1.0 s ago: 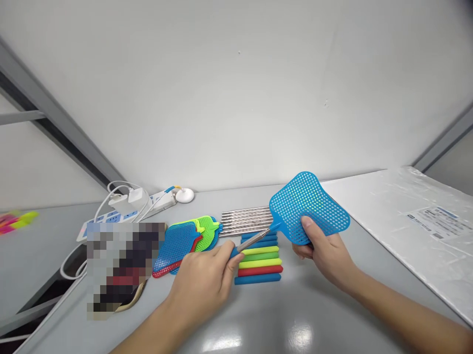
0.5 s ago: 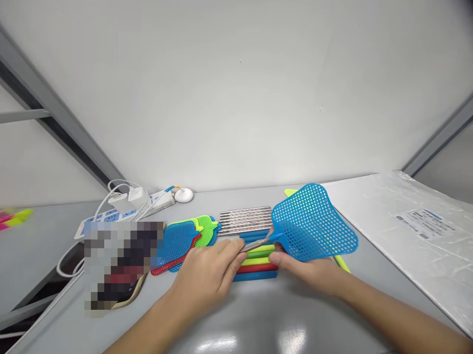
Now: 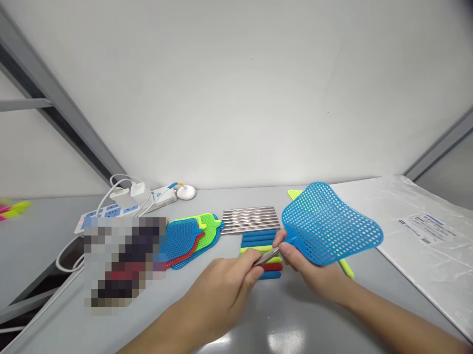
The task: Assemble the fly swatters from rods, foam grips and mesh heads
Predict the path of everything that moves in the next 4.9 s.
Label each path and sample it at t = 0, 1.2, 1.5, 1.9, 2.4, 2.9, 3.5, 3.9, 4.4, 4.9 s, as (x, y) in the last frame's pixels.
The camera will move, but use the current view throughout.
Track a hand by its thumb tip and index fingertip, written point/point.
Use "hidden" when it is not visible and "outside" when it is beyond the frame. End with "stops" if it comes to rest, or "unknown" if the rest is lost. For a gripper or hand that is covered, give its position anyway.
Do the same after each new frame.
blue fly swatter: (285, 245) (278, 251) (273, 253) (284, 238) (300, 231) (336, 229) (362, 229) (422, 270) (370, 292) (377, 319)
left hand: (259, 269)/(264, 272) (259, 258)/(261, 286) (268, 266)/(268, 271) (256, 260)/(250, 273) (258, 258)/(250, 263) (253, 253)/(241, 256) (242, 252)/(228, 253) (245, 292)/(220, 295) (189, 329)/(163, 335) (211, 351)/(181, 346)
right hand: (281, 244)/(274, 247) (273, 249)/(268, 260) (268, 254)/(269, 268) (288, 233)/(284, 235) (286, 229)/(276, 238) (398, 200)/(385, 210) (423, 234)/(425, 221) (334, 273)/(338, 272) (372, 283)/(370, 284) (381, 309)/(380, 313)

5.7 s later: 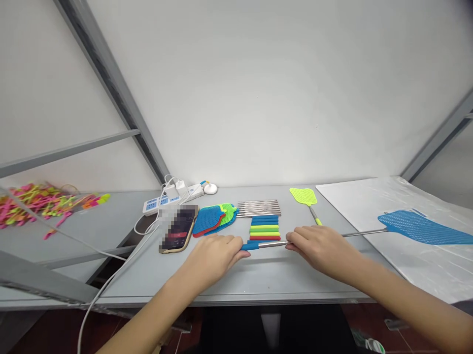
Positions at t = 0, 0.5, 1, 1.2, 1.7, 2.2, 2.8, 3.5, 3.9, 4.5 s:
blue fly swatter: (344, 235) (333, 232) (314, 228) (277, 222) (271, 202) (267, 191) (276, 188) (299, 203) stops
left hand: (243, 251)/(232, 253) (253, 248)/(236, 249) (250, 241)/(234, 242) (241, 230)/(225, 233) (252, 214)/(239, 217) (251, 218)/(242, 230) (282, 221)/(286, 239) (278, 241)/(271, 250) (275, 236)/(269, 243) (260, 229)/(253, 236)
right hand: (293, 245)/(301, 246) (283, 243)/(292, 245) (293, 238)/(288, 244) (293, 226)/(292, 223) (300, 203)/(287, 201) (295, 189)/(282, 176) (278, 202)/(277, 217) (306, 213)/(314, 222) (302, 215)/(319, 221) (301, 215)/(316, 220)

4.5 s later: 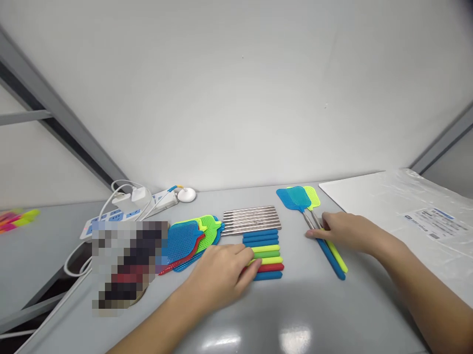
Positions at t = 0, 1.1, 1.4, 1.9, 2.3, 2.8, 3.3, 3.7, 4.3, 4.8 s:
blue foam grip: (266, 276) (277, 291) (296, 283) (230, 250) (243, 253) (242, 255) (237, 254) (224, 246) (223, 254) (236, 258)
telescopic metal rod: (249, 208) (249, 212) (251, 207) (336, 210) (307, 226) (295, 226) (274, 243) (252, 239) (258, 249) (260, 252)
left hand: (255, 262)/(245, 271) (274, 306)/(264, 292) (285, 302)/(274, 281) (237, 255)/(240, 258) (251, 256)/(248, 258) (252, 256)/(244, 264) (253, 259)/(246, 257) (247, 250)/(241, 245) (188, 227)/(235, 237) (251, 249)/(248, 257)
right hand: (308, 230)/(328, 234) (244, 210)/(245, 213) (249, 207)/(251, 208) (313, 221)/(319, 216) (306, 224)/(308, 225) (292, 221)/(297, 225) (272, 249)/(277, 249) (273, 239)/(272, 238) (272, 253)/(269, 252) (268, 257)/(261, 256)

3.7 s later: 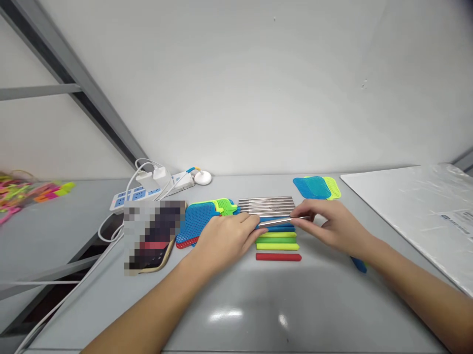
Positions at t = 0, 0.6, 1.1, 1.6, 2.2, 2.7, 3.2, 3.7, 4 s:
blue foam grip: (240, 228) (243, 235) (252, 240) (195, 187) (204, 192) (184, 190) (268, 250) (257, 236) (257, 236)
telescopic metal rod: (270, 223) (279, 233) (277, 237) (193, 167) (196, 177) (183, 163) (293, 237) (279, 218) (281, 219)
blue mesh swatter head: (197, 221) (197, 221) (197, 221) (197, 221) (220, 246) (218, 231) (344, 179) (338, 187) (334, 186)
left hand: (265, 232)/(257, 228) (212, 202)/(255, 218) (272, 231)/(266, 239) (202, 180)/(203, 183) (211, 188)/(213, 191) (192, 177)/(200, 183) (279, 251)/(282, 248) (266, 236)/(270, 235) (266, 237)/(270, 234)
right hand: (294, 224)/(292, 223) (292, 237)/(288, 237) (287, 241)/(280, 240) (249, 227)/(245, 214) (247, 234)/(227, 236) (240, 215)/(240, 226) (332, 197)/(323, 184) (335, 192)/(321, 197) (332, 189)/(323, 201)

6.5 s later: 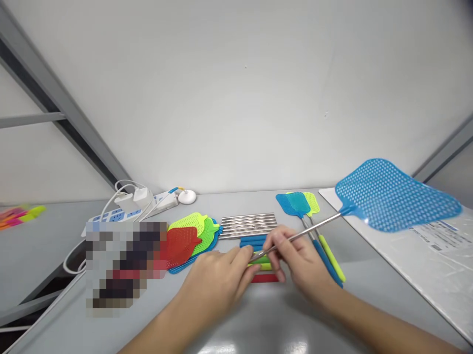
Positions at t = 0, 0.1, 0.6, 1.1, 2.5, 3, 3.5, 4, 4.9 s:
blue foam grip: (225, 270) (219, 278) (204, 246) (207, 263) (212, 258) (224, 241) (233, 258) (221, 238) (220, 244)
telescopic metal rod: (292, 238) (289, 246) (295, 212) (316, 219) (334, 220) (336, 203) (341, 212) (338, 195) (337, 216)
blue mesh swatter head: (392, 197) (382, 209) (406, 167) (446, 170) hidden hidden hidden hidden hidden
left hand: (252, 264)/(248, 264) (256, 266)/(249, 268) (229, 240)/(218, 249) (244, 253)/(234, 259) (250, 257)/(239, 260) (238, 246)/(228, 252) (245, 257)/(243, 251) (229, 240)/(225, 243) (232, 247)/(225, 251)
right hand: (276, 232)/(269, 248) (265, 245)/(259, 262) (339, 175)/(340, 192) (277, 222)/(274, 238) (272, 232)/(264, 244) (293, 214)/(284, 220) (276, 232)/(268, 238) (297, 211)/(289, 208) (286, 233)/(284, 226)

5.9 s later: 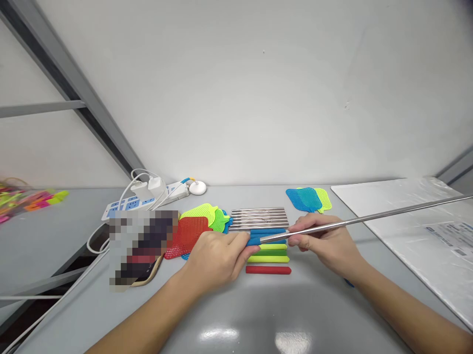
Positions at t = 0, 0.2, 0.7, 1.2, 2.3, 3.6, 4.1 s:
blue foam grip: (240, 243) (243, 245) (224, 226) (244, 245) (239, 243) (229, 233) (240, 245)
telescopic metal rod: (362, 219) (366, 224) (358, 203) (368, 235) (357, 241) (309, 229) (315, 242)
blue mesh swatter head: hidden hidden hidden hidden hidden (431, 222) (426, 234)
left hand: (254, 247)/(243, 250) (256, 248)/(245, 250) (237, 227)/(225, 234) (257, 250)/(243, 253) (253, 247)/(235, 251) (242, 235)/(225, 243) (253, 247)/(239, 251)
right hand: (288, 242)/(290, 235) (283, 245)/(287, 238) (307, 214)/(304, 210) (284, 252)/(288, 245) (283, 254)/(287, 246) (289, 237)/(291, 232) (281, 252)/(285, 245)

